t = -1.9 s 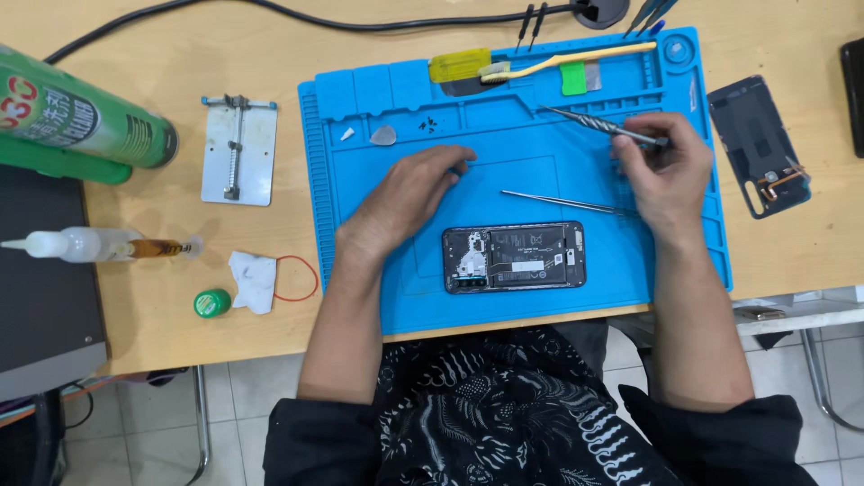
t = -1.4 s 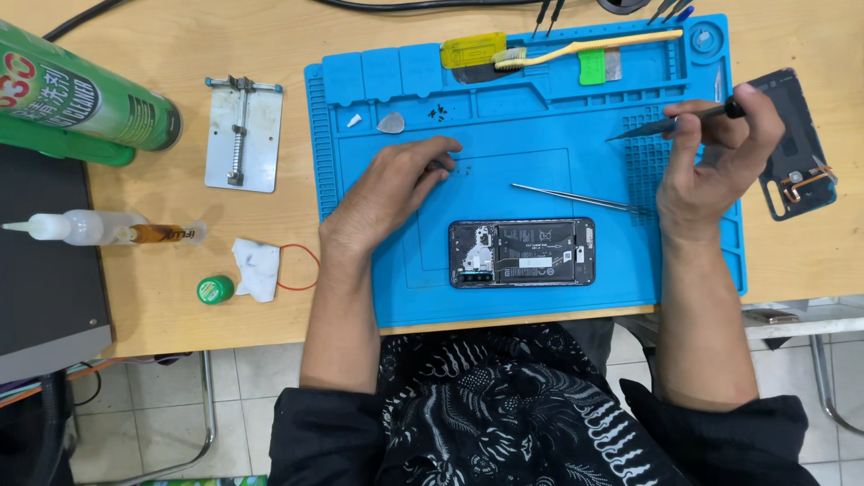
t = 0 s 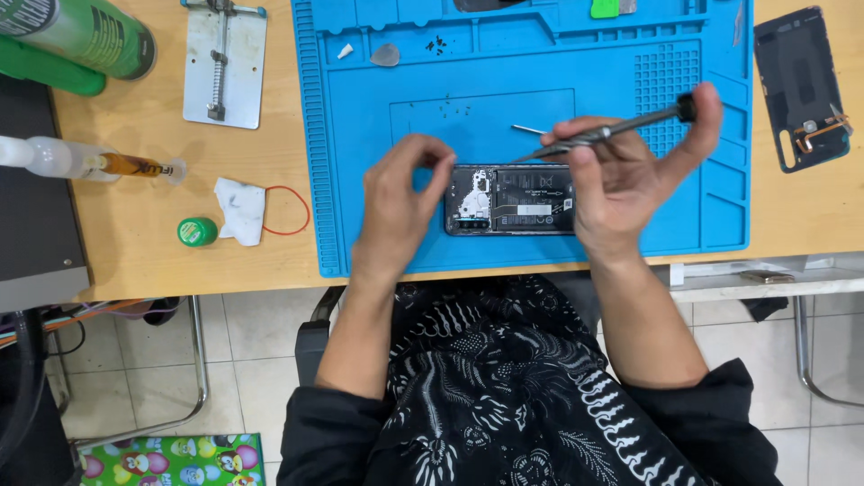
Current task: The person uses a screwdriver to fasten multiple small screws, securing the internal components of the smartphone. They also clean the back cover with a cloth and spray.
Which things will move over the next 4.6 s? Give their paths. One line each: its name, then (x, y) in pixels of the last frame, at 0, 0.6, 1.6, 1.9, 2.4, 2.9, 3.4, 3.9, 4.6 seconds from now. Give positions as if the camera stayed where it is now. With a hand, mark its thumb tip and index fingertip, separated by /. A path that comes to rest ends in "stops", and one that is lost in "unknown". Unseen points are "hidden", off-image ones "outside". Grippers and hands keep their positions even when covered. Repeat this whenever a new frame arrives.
silver precision screwdriver with black cap: (605, 132) (551, 122) (573, 127) (573, 132) (566, 134) (569, 114) (535, 137) (522, 138) (509, 145)
left hand: (453, 165)/(451, 167) (458, 174)/(435, 154) (461, 177)/(433, 165) (460, 175)/(432, 166) (466, 171)/(437, 162) (471, 209)/(468, 181) (462, 213)/(473, 181) (463, 211)/(474, 182) (432, 163)/(426, 159)
right hand: (580, 153)/(703, 106) (531, 142)/(634, 85) (566, 144)/(678, 100) (566, 149)/(674, 111) (559, 150)/(665, 117) (553, 135)/(654, 92) (519, 160)/(569, 118) (511, 157)/(506, 106) (522, 170)/(479, 124)

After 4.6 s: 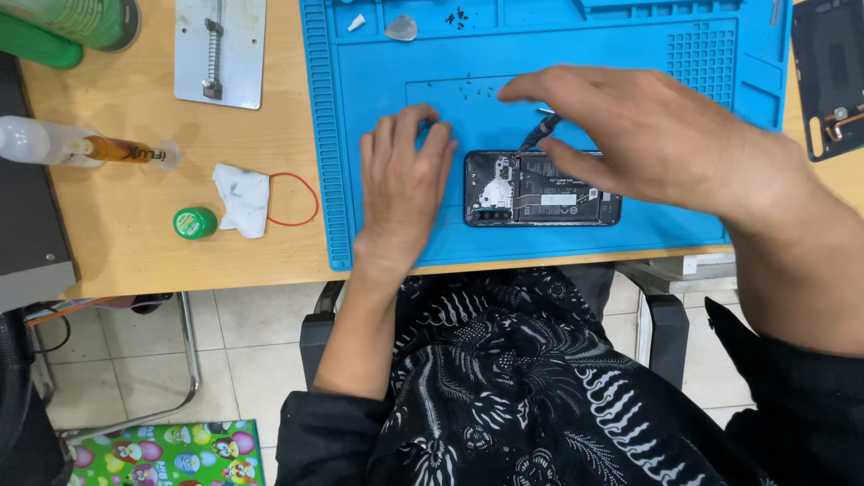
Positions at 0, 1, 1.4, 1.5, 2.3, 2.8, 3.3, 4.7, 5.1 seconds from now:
silver precision screwdriver with black cap: (543, 130) (551, 121) (553, 117) (545, 123) (549, 120) (542, 125) (616, 136) (593, 193) (548, 193)
left hand: (450, 147)/(445, 143) (447, 150)/(445, 154) (464, 160)/(458, 163) (464, 159)/(458, 162) (467, 163)/(459, 162) (466, 161)/(459, 163) (467, 187)/(472, 190) (498, 246)/(473, 182) (501, 252)/(504, 204)
right hand: (554, 157)/(510, 105) (527, 135)/(552, 91) (521, 151)/(553, 90) (549, 157)/(514, 99) (520, 157)/(546, 100) (529, 150)/(541, 117) (590, 144)/(660, 115) (573, 198)/(617, 177) (524, 208)/(528, 186)

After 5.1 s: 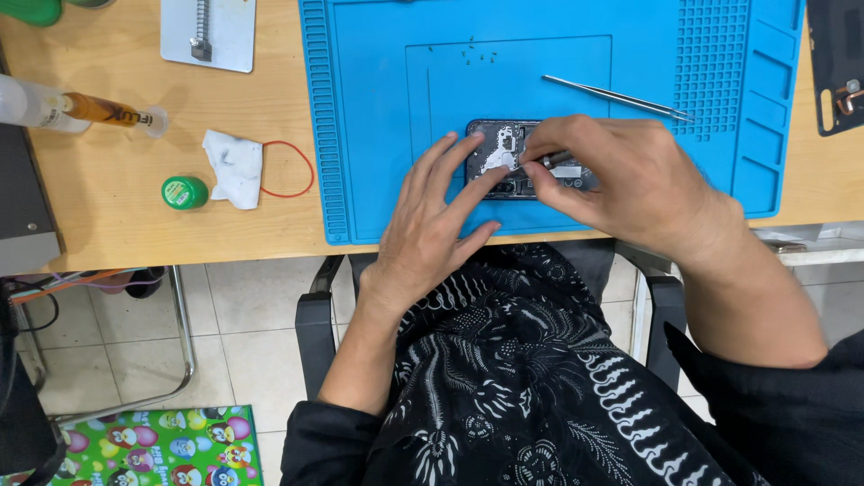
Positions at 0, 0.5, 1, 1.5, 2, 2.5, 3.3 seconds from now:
silver precision screwdriver with black cap: (553, 159) (534, 163) (526, 155) (525, 169) hidden hidden (467, 157)
left hand: (501, 226)/(506, 175) (504, 227)/(503, 175) (489, 210)/(474, 157) (453, 187)/(447, 150) (444, 186)/(444, 154) (451, 191)/(452, 158) (302, 212)/(303, 215)
right hand: (527, 177)/(532, 151) (520, 181)/(521, 159) (500, 185)/(533, 149) (527, 197)/(482, 135) (527, 188)/(483, 126) (518, 213)/(471, 160) (481, 155)/(482, 151)

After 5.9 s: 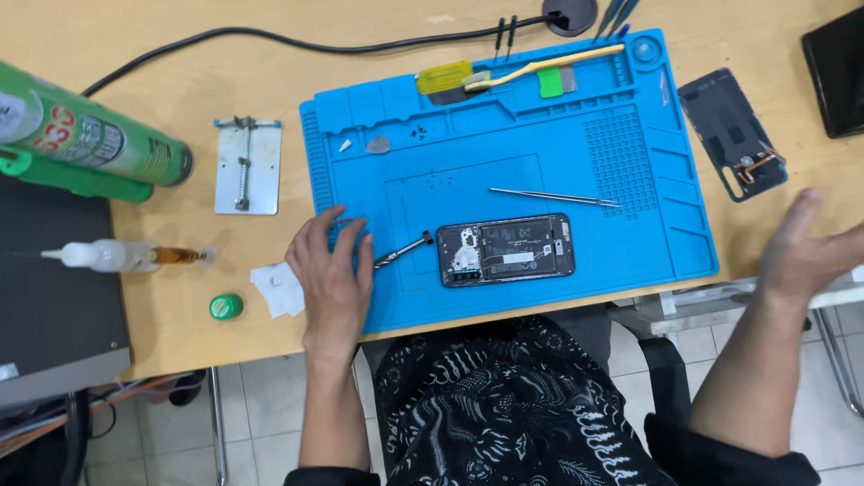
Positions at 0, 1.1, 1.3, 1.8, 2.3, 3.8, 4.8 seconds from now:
silver precision screwdriver with black cap: (398, 252) (472, 253) (485, 256) (487, 276) (501, 283) (447, 205) (434, 209)
left hand: (369, 244)/(368, 233) (415, 216)/(413, 229) (399, 248)/(393, 249) (419, 284)/(419, 277) (435, 296)/(434, 291) (458, 255)/(442, 227) (404, 233)/(386, 205)
right hand: (781, 196)/(839, 175) (490, 264)/(478, 257) (513, 269)/(500, 259) (523, 281)/(511, 277) (539, 282)/(525, 284) (452, 199)/(463, 198) (421, 233)/(402, 191)

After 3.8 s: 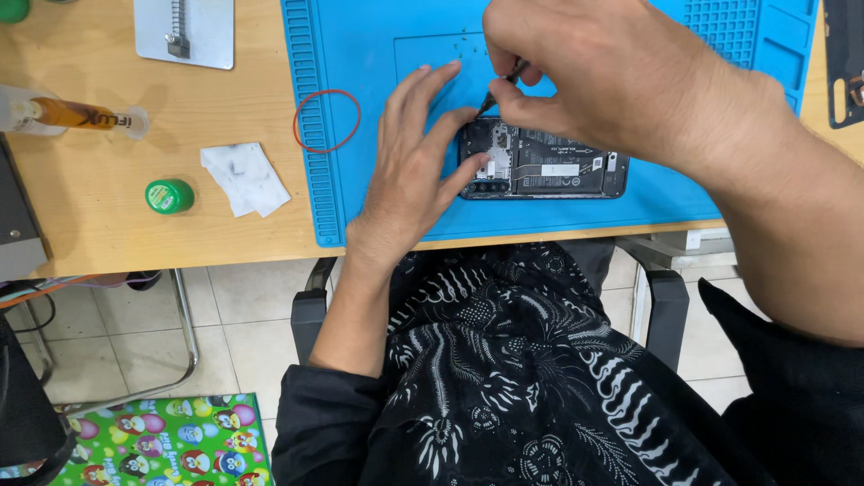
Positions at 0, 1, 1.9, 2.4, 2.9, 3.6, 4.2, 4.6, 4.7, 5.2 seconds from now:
silver precision screwdriver with black cap: (502, 86) (489, 89) hidden hidden (769, 123) (618, 219) (576, 223) (576, 219) (575, 214) (575, 221)
left hand: (491, 161)/(477, 120) (429, 122)/(408, 75) (419, 119)/(394, 68) (424, 121)/(408, 71) (471, 93)/(462, 37) (490, 207)/(490, 200) (502, 222)/(505, 215) (496, 213)/(502, 206) (500, 211)/(506, 205) (501, 223)/(505, 209)
right hand: (503, 78)/(526, 79) (457, 124)/(441, 53) (476, 120)/(414, 73) (470, 131)/(444, 73) (774, 114)/(815, 95) (636, 228)/(662, 207) (596, 230)/(611, 218) (587, 227)/(609, 222) (591, 223)/(607, 217) (592, 230)/(610, 228)

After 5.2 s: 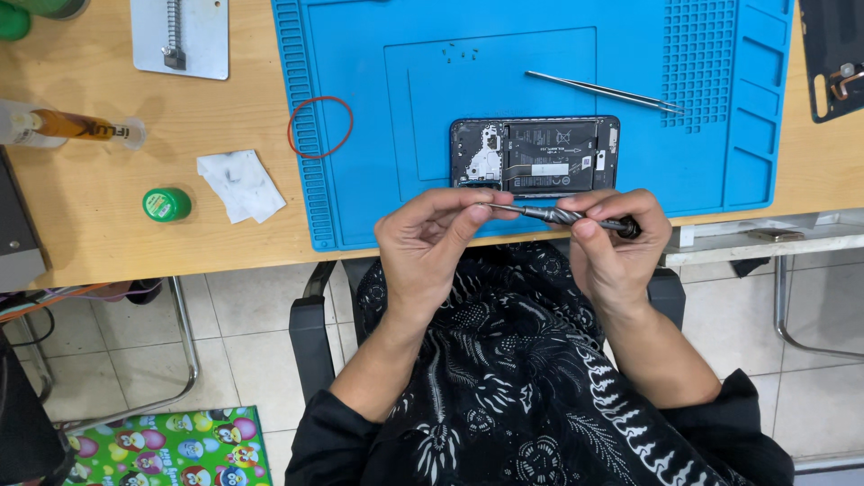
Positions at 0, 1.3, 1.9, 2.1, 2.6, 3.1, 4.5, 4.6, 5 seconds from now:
silver precision screwdriver with black cap: (564, 216) (600, 144) (599, 143) (599, 142) (569, 144) hidden hidden (522, 126) (525, 131)
left hand: (490, 216)/(492, 203) (512, 220)/(522, 149) (520, 217)/(520, 149) (521, 217)/(520, 150) (522, 215)/(518, 150) (484, 176)/(461, 110) (448, 47)/(449, 59) (451, 45)/(449, 56) (452, 37)/(460, 46)
right hand: (581, 225)/(600, 223) (582, 150)/(589, 138) (578, 148)/(584, 133) (577, 148)/(586, 132) (559, 160)/(566, 145) (509, 153)/(522, 125) (527, 159)/(499, 121) (518, 149)/(510, 118) (527, 151)/(523, 139)

